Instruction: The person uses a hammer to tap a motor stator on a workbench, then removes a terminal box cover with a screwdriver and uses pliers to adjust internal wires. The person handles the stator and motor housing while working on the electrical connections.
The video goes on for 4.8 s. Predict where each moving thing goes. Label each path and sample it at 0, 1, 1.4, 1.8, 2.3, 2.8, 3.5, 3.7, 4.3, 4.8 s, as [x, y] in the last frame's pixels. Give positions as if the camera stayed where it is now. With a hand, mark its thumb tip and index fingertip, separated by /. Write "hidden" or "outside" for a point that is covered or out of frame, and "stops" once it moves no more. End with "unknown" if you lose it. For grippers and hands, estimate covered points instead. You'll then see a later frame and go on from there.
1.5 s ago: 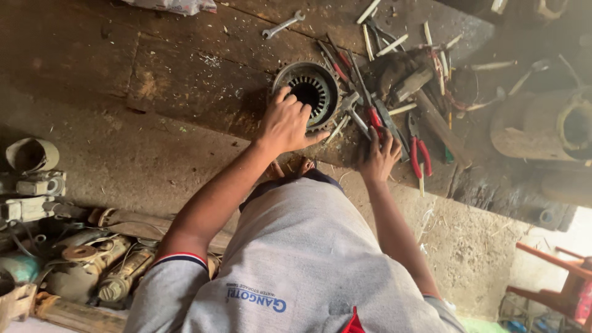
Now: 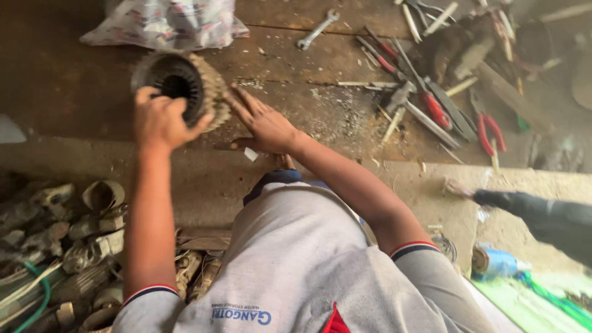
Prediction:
ribbed cylindrical motor stator: [181, 91] [143, 76] [134, 79] [151, 99] stops
electric motor with blue capacitor and yellow wires: hidden [511, 227] [511, 227] [395, 150] [368, 110] [369, 112] [336, 108] [324, 109] [315, 107] [320, 101]
square dark terminal box cover: hidden hidden [481, 208] [409, 158] [376, 101] [383, 101] [340, 96] [319, 94] [307, 84] [311, 89]
left hand: [211, 116]/[183, 115] [128, 83]/[129, 91] [124, 77]/[118, 72] [301, 132]/[303, 114] [379, 56]/[377, 46] unknown
right hand: [234, 146]/[232, 95] [367, 203]/[373, 181] [436, 225]/[432, 213] [426, 179]/[455, 163] [355, 151]/[413, 120] [355, 166]/[388, 145] [358, 151]/[374, 121] [363, 130]/[372, 103] [368, 115]/[383, 89] [340, 131]/[359, 107]

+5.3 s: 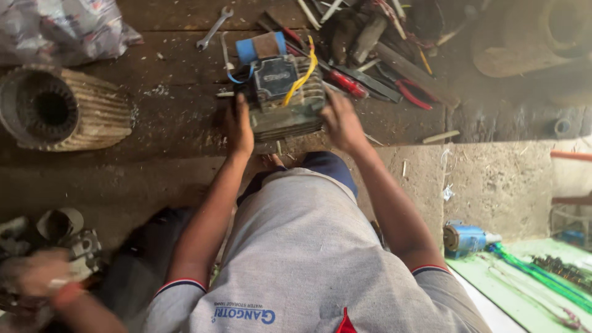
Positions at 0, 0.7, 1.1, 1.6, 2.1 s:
electric motor with blue capacitor and yellow wires: [282, 95] [269, 93] [263, 97] [270, 94] [271, 93]
square dark terminal box cover: [277, 76] [260, 74] [252, 85] [265, 74] [276, 85]
screwdriver with green handle and yellow shaft: [426, 65] [426, 65] [406, 63] [448, 80] [419, 48]
left hand: [240, 98]/[244, 93] [291, 86]/[274, 72] [276, 127]/[282, 123] [261, 63]/[246, 53] [271, 58]/[265, 54]
right hand: [326, 106]/[331, 84] [379, 93]/[383, 78] [419, 75]/[421, 66] [471, 90]/[471, 83] [488, 29]/[479, 19]

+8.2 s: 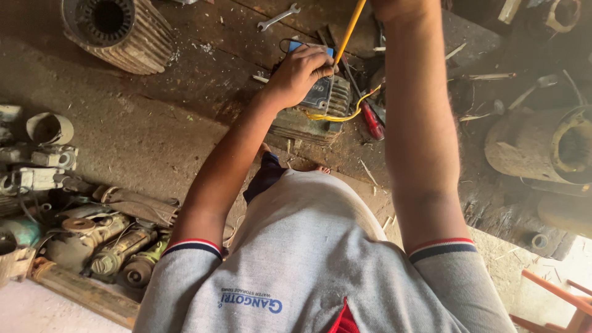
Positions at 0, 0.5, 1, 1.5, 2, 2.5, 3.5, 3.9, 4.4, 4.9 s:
electric motor with blue capacitor and yellow wires: [312, 104] [312, 103] [312, 105] [311, 106] [310, 105] [309, 105] [303, 106] [303, 105] [304, 121] [300, 115]
square dark terminal box cover: [318, 93] [317, 91] [317, 96] [317, 100] [318, 103] [316, 103] [304, 90] [305, 91] [307, 106] [304, 98]
screwdriver with green handle and yellow shaft: hidden hidden [425, 29] [422, 68] [401, 72] [399, 69] [314, 57] [300, 60] [267, 70] [289, 27]
left hand: [331, 73]/[328, 67] [331, 74]/[327, 70] [334, 76]/[330, 65] [327, 70]/[328, 67] [339, 70]/[313, 65] [334, 72]/[315, 71] [285, 106]/[283, 97] [286, 107]/[285, 98] [294, 115]/[285, 90] [304, 77]/[308, 64]

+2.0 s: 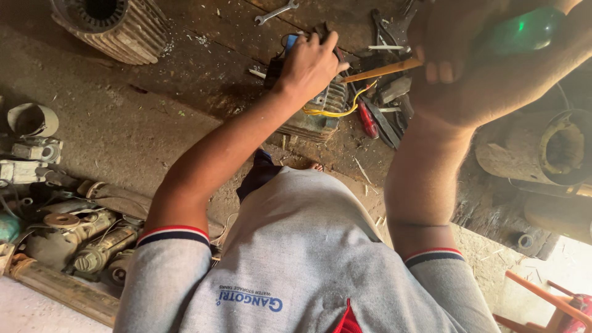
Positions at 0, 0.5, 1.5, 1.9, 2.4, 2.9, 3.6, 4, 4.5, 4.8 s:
electric motor with blue capacitor and yellow wires: [310, 100] [310, 100] [305, 99] [305, 99] [305, 114] [304, 108] [303, 100] [306, 103] [310, 96] [309, 99]
square dark terminal box cover: [318, 98] [317, 98] [307, 83] [308, 84] [309, 99] [308, 90] [310, 86] stops
screwdriver with green handle and yellow shaft: [413, 63] [409, 61] [326, 44] [314, 46] [281, 53] [301, 13] [307, 16] [317, 23] [320, 11] [319, 16]
left hand: [341, 65]/[315, 59] [337, 68]/[317, 65] [287, 99]/[285, 89] [288, 99]/[287, 91] [295, 109]/[288, 82] [310, 69]/[314, 56] [312, 71]/[309, 64] [315, 73]/[312, 63] [297, 96]/[294, 78] [293, 101]/[290, 86]
right hand: outside/[478, 27] [575, 40]/[462, 41] outside outside outside outside outside outside outside outside

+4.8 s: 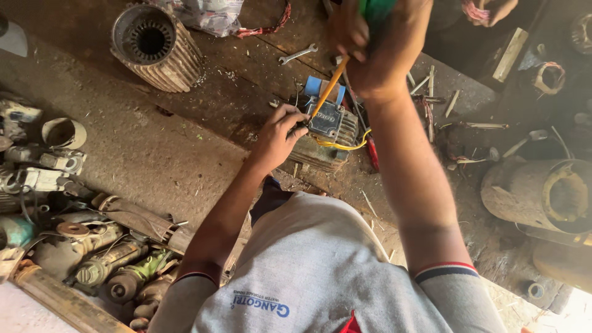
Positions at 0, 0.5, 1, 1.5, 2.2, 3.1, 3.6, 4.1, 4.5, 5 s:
electric motor with blue capacitor and yellow wires: [322, 131] [323, 130] [323, 134] [321, 134] [322, 132] [320, 130] [320, 131] [319, 131] [320, 130] [309, 127]
square dark terminal box cover: [326, 117] [326, 118] [328, 121] [327, 121] [327, 120] [323, 118] [322, 116] [322, 118] [326, 111] [262, 87]
screwdriver with green handle and yellow shaft: [342, 65] [338, 66] [349, 80] [345, 62] [346, 70] [406, 88] [393, 141] [386, 150] [391, 146] [412, 134]
left hand: [307, 132]/[305, 119] [308, 129]/[305, 119] [307, 130]/[308, 120] [307, 131]/[307, 120] [307, 131]/[313, 121] [310, 126]/[300, 123] [308, 127]/[304, 120] [312, 129]/[308, 120] [326, 127]/[310, 120] [251, 104]/[239, 103]
right hand: outside/[374, 41] outside/[374, 38] outside outside/[374, 29] outside/[372, 7] [376, 69]/[394, 76] [337, 105]/[348, 100] [333, 108]/[346, 96] [347, 103]/[344, 94] [393, 113]/[407, 105]

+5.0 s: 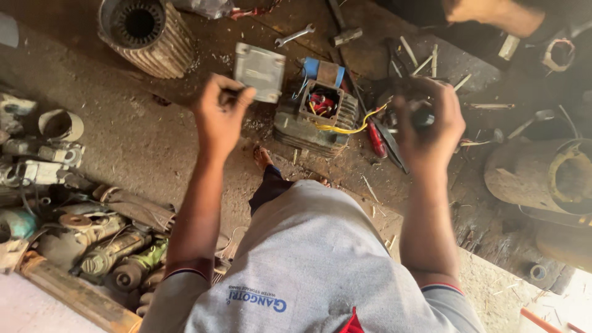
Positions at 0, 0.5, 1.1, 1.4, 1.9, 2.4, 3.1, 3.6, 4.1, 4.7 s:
electric motor with blue capacitor and yellow wires: [316, 115] [316, 115] [316, 115] [316, 115] [316, 115] [316, 115] [297, 112] [293, 112] [293, 116] [295, 108]
square dark terminal box cover: [259, 73] [240, 87] [221, 82] stops
screwdriver with green handle and yellow shaft: [418, 116] [423, 163] [410, 117] [396, 118] [395, 120] [391, 117] [385, 115] stops
left hand: [249, 91]/[237, 91] [240, 91]/[230, 82] [301, 96]/[301, 88] [301, 98]/[300, 89] [263, 72]/[269, 70] [265, 81]/[256, 55] [294, 98]/[289, 93] [304, 94]/[292, 91] [303, 93]/[291, 92] [288, 101]/[286, 90]
right hand: [398, 94]/[413, 86] [422, 141]/[423, 140] [423, 143]/[426, 138] [403, 151]/[404, 144] [389, 151]/[389, 146] [384, 151]/[385, 144] [377, 154]/[381, 146] [374, 154]/[378, 146] [374, 154]/[377, 146] [378, 152]/[381, 144]

